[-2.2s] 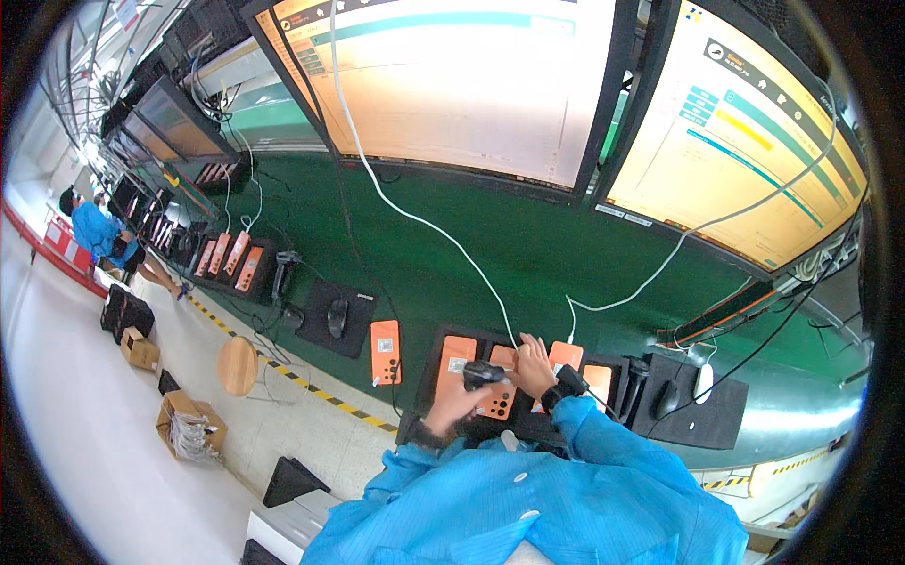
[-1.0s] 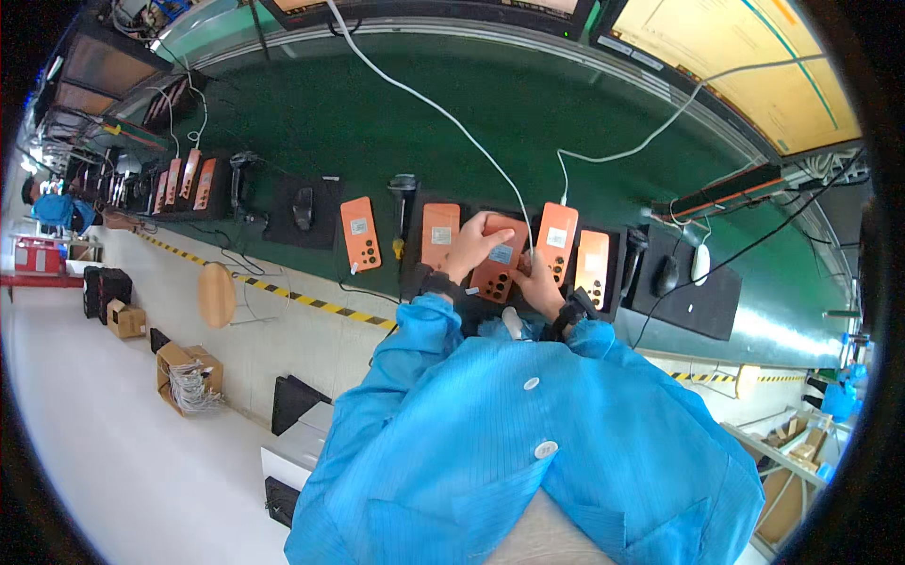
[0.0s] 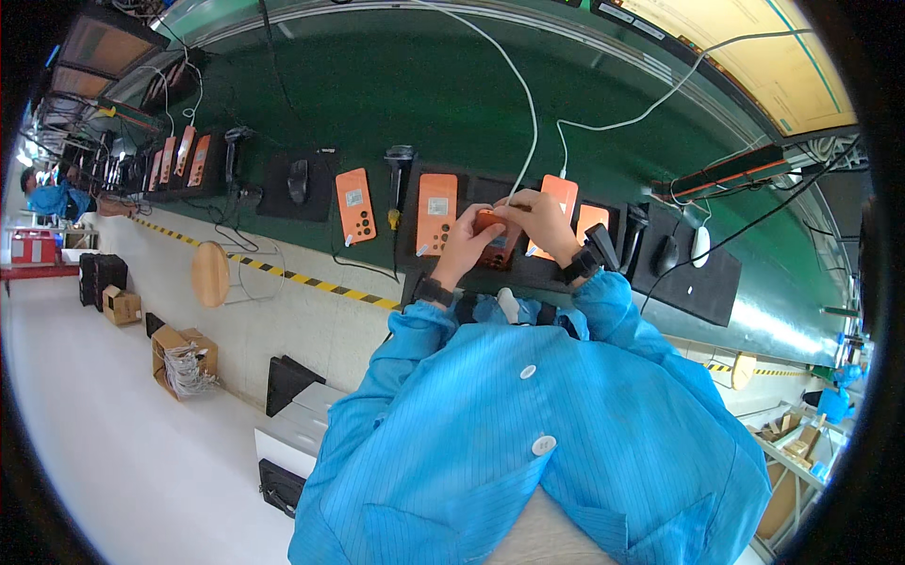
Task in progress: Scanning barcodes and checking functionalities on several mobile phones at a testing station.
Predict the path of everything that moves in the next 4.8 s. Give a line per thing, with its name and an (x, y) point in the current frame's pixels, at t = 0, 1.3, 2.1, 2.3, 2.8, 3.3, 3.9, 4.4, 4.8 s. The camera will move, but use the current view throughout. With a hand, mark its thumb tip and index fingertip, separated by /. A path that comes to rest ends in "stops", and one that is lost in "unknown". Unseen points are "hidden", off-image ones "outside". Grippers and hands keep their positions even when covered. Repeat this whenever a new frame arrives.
orange phone: (495, 237) (469, 207) hidden hidden hidden hidden hidden hidden hidden
white USB cable: (526, 96) (471, 122) hidden hidden hidden hidden hidden hidden hidden
white USB cable: (198, 92) (198, 92) (224, 99) (211, 111) (181, 119) (198, 108) (214, 102) stops
orange phone: (184, 150) (184, 150) (184, 150) (181, 157) (156, 169) stops
left hand: (498, 227)/(494, 213) (335, 394)/(338, 396) (224, 326)/(232, 325) (201, 294)/(209, 295) (167, 206)/(170, 204) (162, 183)/(162, 176) (169, 185)/(168, 176) stops
right hand: (503, 210)/(503, 210) (300, 338)/(306, 331) (226, 126)/(236, 117) (218, 123)/(225, 127) (195, 142)/(203, 145) (210, 134)/(219, 140) (181, 181)/(191, 175) (176, 151)/(187, 140) (179, 144)/(187, 146)

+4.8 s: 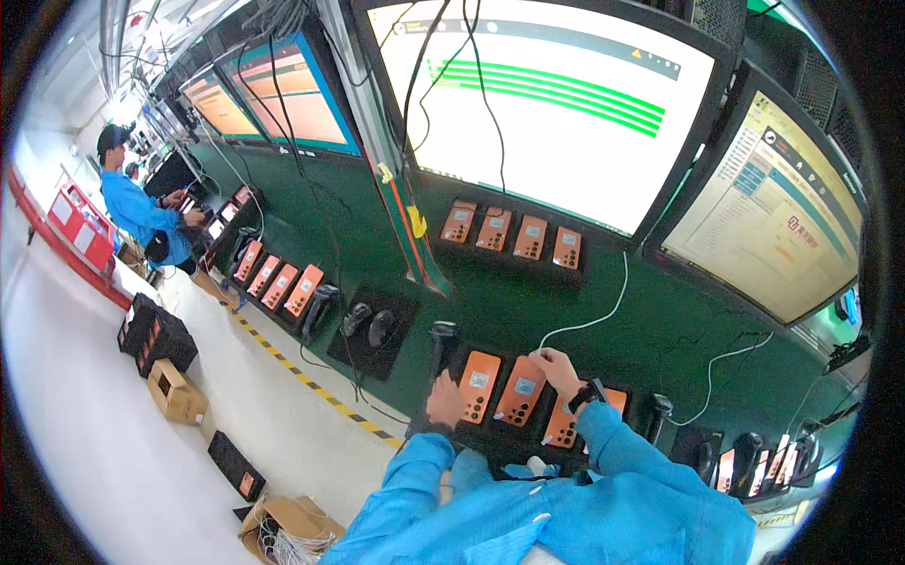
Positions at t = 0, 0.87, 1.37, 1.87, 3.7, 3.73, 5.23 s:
white USB cable: (608, 311) (610, 343) (615, 330) (592, 294) (637, 337) stops
orange phone: (520, 390) (516, 409) (519, 403) (524, 401) hidden hidden hidden
black foam phone tray: (512, 237) (512, 237) (512, 237) (512, 237) (582, 376) (575, 381) (542, 405)
black barcode scanner: (658, 417) (658, 417) (658, 417) (658, 417) hidden hidden (635, 428)
orange phone: (567, 247) (567, 247) (567, 247) (567, 247) (659, 394) (654, 399) (609, 423)
orange phone: (458, 222) (458, 222) (458, 222) (458, 222) (512, 338) (503, 346) (472, 386)
left hand: (456, 384)/(445, 370) (453, 383)/(444, 369) (453, 383)/(444, 371) (453, 385)/(444, 372) (450, 354)/(481, 345) (441, 357)/(470, 350) (606, 410)/(612, 373)
right hand: (533, 355)/(532, 358) (524, 389)/(527, 387) (534, 375)/(533, 372) (538, 330)/(541, 335) (660, 454)/(662, 430) (655, 455)/(657, 430) (619, 455)/(618, 454)

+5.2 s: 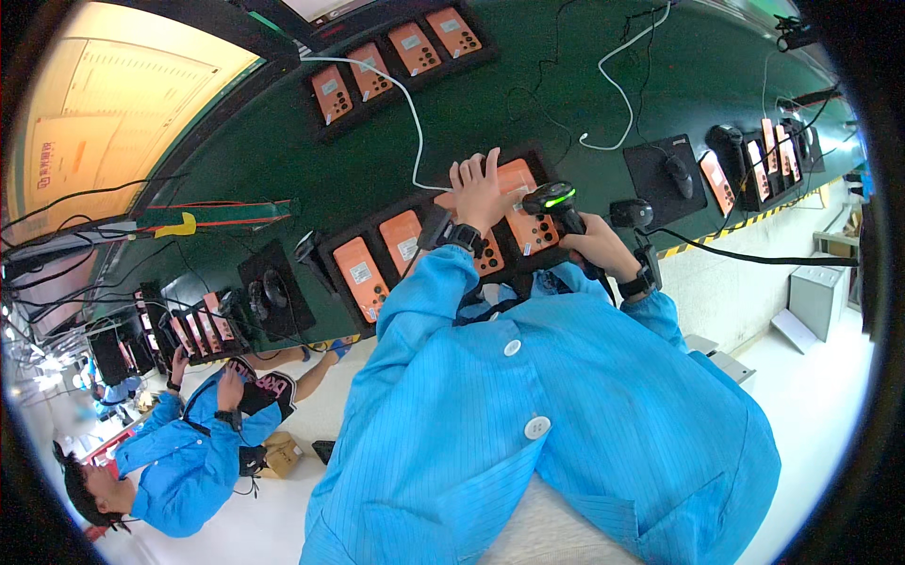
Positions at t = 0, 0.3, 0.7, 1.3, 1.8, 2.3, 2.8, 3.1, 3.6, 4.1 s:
white USB cable: (619, 92) (619, 92) (613, 86) (604, 79) (605, 117) (604, 120) (586, 101) (574, 104) stops
white USB cable: (417, 127) (417, 127) (417, 127) (417, 127) (417, 127) (417, 127) (417, 127) (417, 127) (301, 210) (321, 199)
black barcode scanner: (554, 205) (592, 181) (580, 187) stops
black barcode scanner: (311, 258) (311, 258) (311, 258) (311, 258) (311, 258) (311, 258) (311, 258) (311, 258) (325, 249) (351, 300)
left hand: (520, 190)/(494, 149) (524, 199)/(499, 166) (511, 216)/(502, 206) (546, 194)/(530, 165) (542, 194)/(535, 182) (545, 202)/(535, 189) (499, 223)/(485, 207) (361, 286)/(359, 283) (337, 256)/(332, 253) (368, 316)/(370, 315)
right hand: (563, 241)/(564, 237) (584, 211)/(587, 203) (586, 148)/(593, 144) (591, 148)/(581, 142) (547, 181)/(542, 168) (546, 181)/(541, 175) (525, 178)/(518, 157) (453, 186)/(453, 164) (373, 266)/(360, 240) (376, 258)/(364, 236)

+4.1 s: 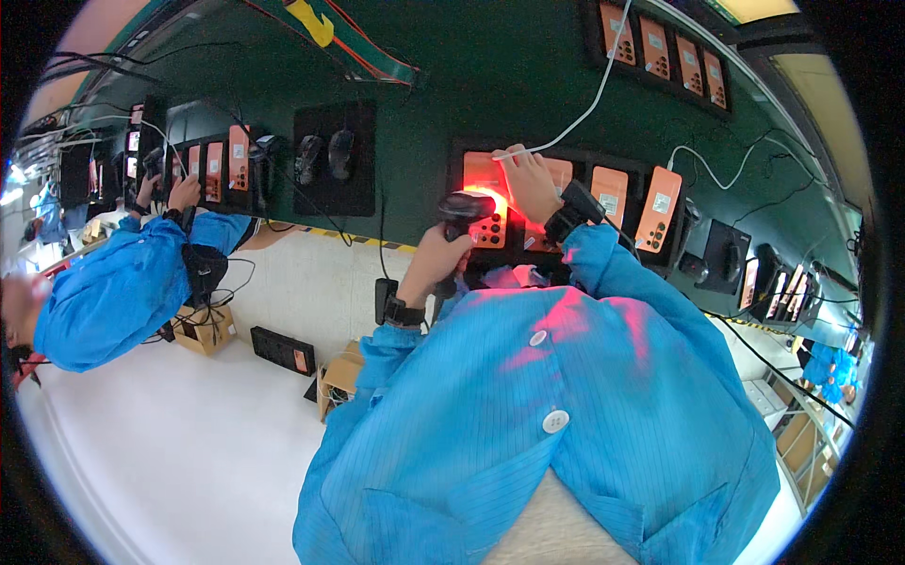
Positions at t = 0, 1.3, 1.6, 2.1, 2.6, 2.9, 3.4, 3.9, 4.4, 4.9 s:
white USB cable: (580, 116) (573, 110) (609, 120) (621, 123) (631, 126) (618, 121) (608, 111) (594, 71) stops
black barcode scanner: (464, 215) (412, 140) (436, 136) (436, 136) (436, 136) (436, 136) (436, 136) hidden hidden hidden
orange phone: (485, 195) (485, 195) (482, 214) (474, 221) (475, 222) (473, 223) (473, 211) (491, 189) (522, 203) (522, 203)
left hand: (467, 239)/(461, 238) (408, 149)/(395, 139) (482, 177)/(482, 170) (473, 198)/(463, 191) (473, 207)/(461, 201) (472, 207)/(458, 198) (465, 190)/(458, 174) (499, 190)/(489, 175) (575, 256)/(586, 232) (535, 234)/(544, 218)
right hand: (494, 183)/(497, 156) (467, 194)/(471, 187) (508, 214)/(503, 203) (471, 191)/(472, 186) (472, 199)/(474, 194) (471, 198)/(472, 191) (484, 191)/(487, 172) (548, 257)/(539, 244) (652, 346)/(648, 332) (685, 339)/(679, 330)

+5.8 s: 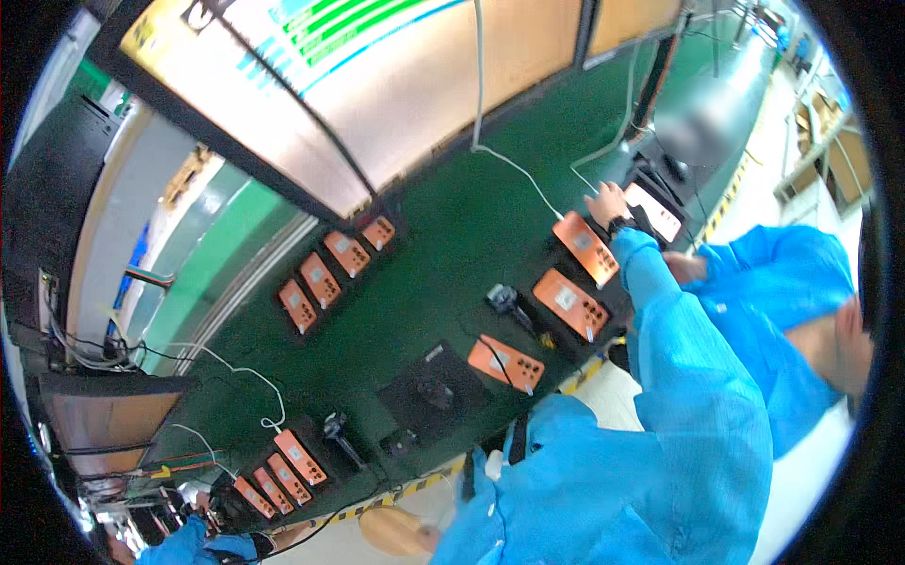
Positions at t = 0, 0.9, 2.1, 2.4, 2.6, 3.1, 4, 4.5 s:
black barcode scanner with yellow tag: (515, 308) (515, 308) (515, 308) (515, 308) (506, 309) (469, 340) (452, 304) (473, 280)
white USB cable: (516, 169) (516, 169) (479, 228) (481, 222) (452, 211) (460, 218) (438, 325) (438, 325)
white USB cable: (601, 153) (621, 164) hidden hidden hidden hidden (673, 153) (673, 153)
black foam phone tray: (335, 268) (335, 268) (335, 268) (335, 268) (335, 268) (386, 249) (569, 257) (571, 236)
black barcode scanner: (653, 172) (653, 172) (653, 172) (653, 172) (653, 172) (653, 172) (653, 172) (630, 190)
left hand: (418, 517)/(408, 519) (470, 467)/(472, 465) (491, 423)/(491, 419) (530, 313)/(504, 314) (523, 311)/(505, 316) (495, 335)/(493, 338) (465, 308)/(453, 311) (601, 264)/(592, 260)
right hand: (585, 200)/(598, 191) (585, 183)/(597, 181) (478, 245)/(478, 235) (479, 220)/(472, 210) (458, 202)/(458, 193) (464, 202)/(464, 203) (648, 207)/(637, 199) (630, 198)/(635, 188)

